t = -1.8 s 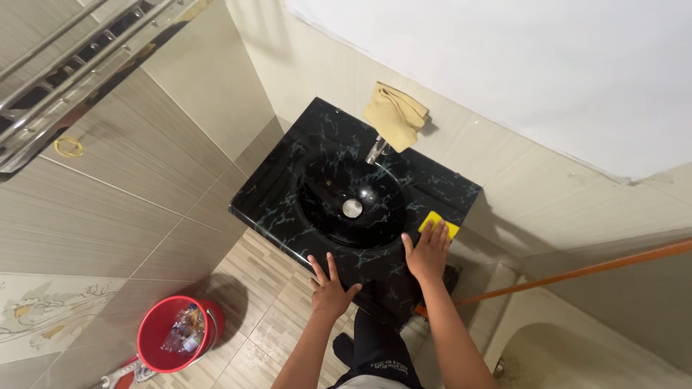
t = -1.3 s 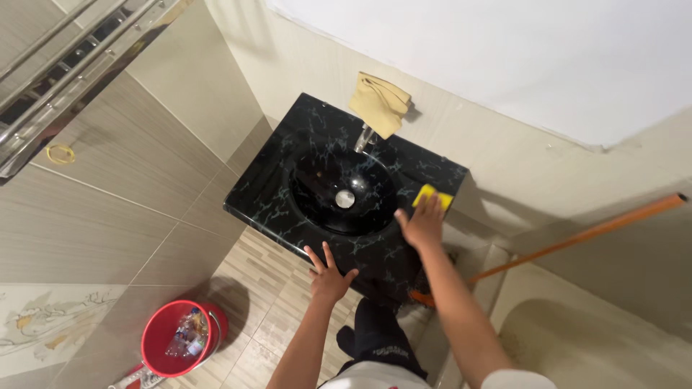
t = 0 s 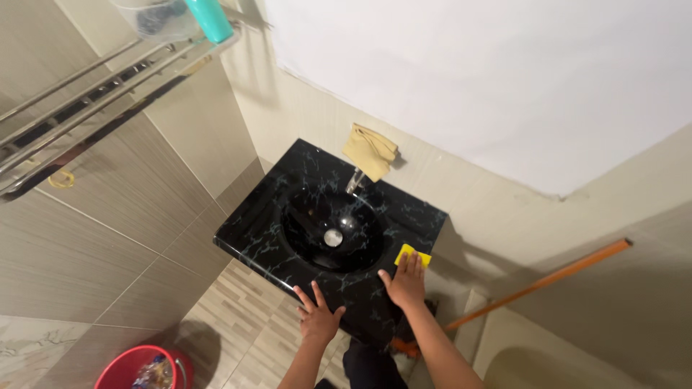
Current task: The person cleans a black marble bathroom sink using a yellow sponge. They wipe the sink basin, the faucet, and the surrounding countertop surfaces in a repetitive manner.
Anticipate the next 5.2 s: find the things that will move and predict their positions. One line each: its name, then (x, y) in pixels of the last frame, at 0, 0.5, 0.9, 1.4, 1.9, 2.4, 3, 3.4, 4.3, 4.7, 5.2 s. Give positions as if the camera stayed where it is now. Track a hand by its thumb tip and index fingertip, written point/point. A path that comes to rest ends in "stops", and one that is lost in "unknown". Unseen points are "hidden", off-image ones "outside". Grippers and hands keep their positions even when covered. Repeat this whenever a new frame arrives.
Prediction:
yellow sponge: (412, 257) (396, 265) (362, 307) (370, 287) (369, 312) (303, 279) (308, 284) (289, 265) (284, 255) (237, 242) (247, 234)
left hand: (345, 309)/(312, 282) (335, 317)/(320, 283) (326, 317)/(318, 283) (323, 317)/(317, 281) (332, 311)/(321, 285) (332, 294)/(304, 277) (344, 295)/(309, 283) (326, 273)/(293, 262) (315, 262)/(284, 253) (259, 243)/(238, 248) (277, 239)/(250, 236)
right hand: (378, 274)/(405, 254) (364, 284)/(387, 260) (342, 340)/(357, 303) (351, 315)/(365, 284) (358, 344)/(363, 313) (396, 282)/(400, 272) (400, 252)/(422, 248) (400, 249)/(422, 246) stops

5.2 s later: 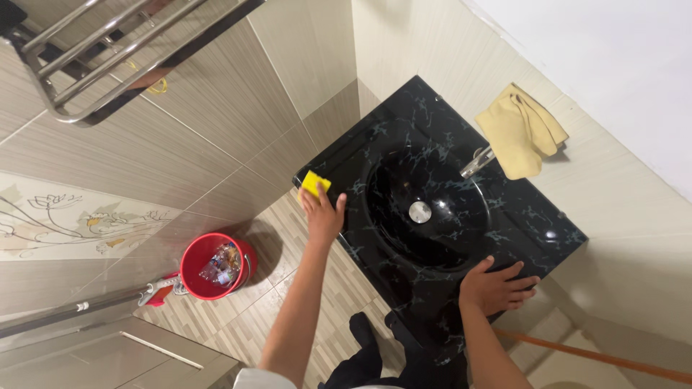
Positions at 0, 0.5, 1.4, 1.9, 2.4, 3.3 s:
yellow sponge: (315, 185) (355, 203) (346, 149) (358, 138) (371, 128) (431, 106)
left hand: (346, 201)/(318, 187) (387, 230)/(361, 202) (383, 172)/(351, 148) (397, 166)/(362, 137) (410, 161)/(380, 126) (446, 140)/(432, 100)

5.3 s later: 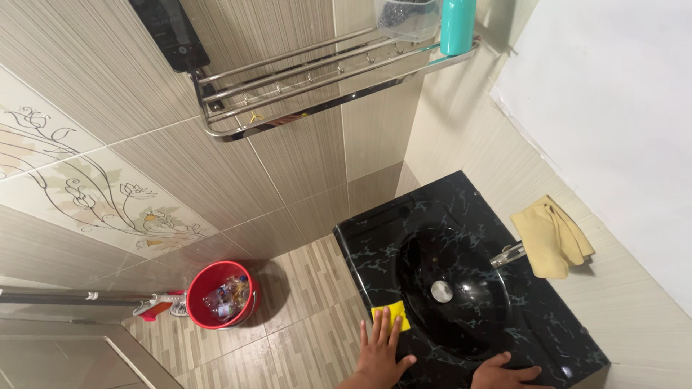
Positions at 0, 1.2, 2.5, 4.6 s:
yellow sponge: (390, 318) (370, 252) (416, 358) hidden
left hand: (414, 351)/(396, 314) (399, 279)/(377, 250) (408, 372)/(410, 341) (389, 314)/(403, 283)
right hand: (509, 351)/(547, 370) (505, 350)/(543, 369) (438, 361)/(451, 341) unknown

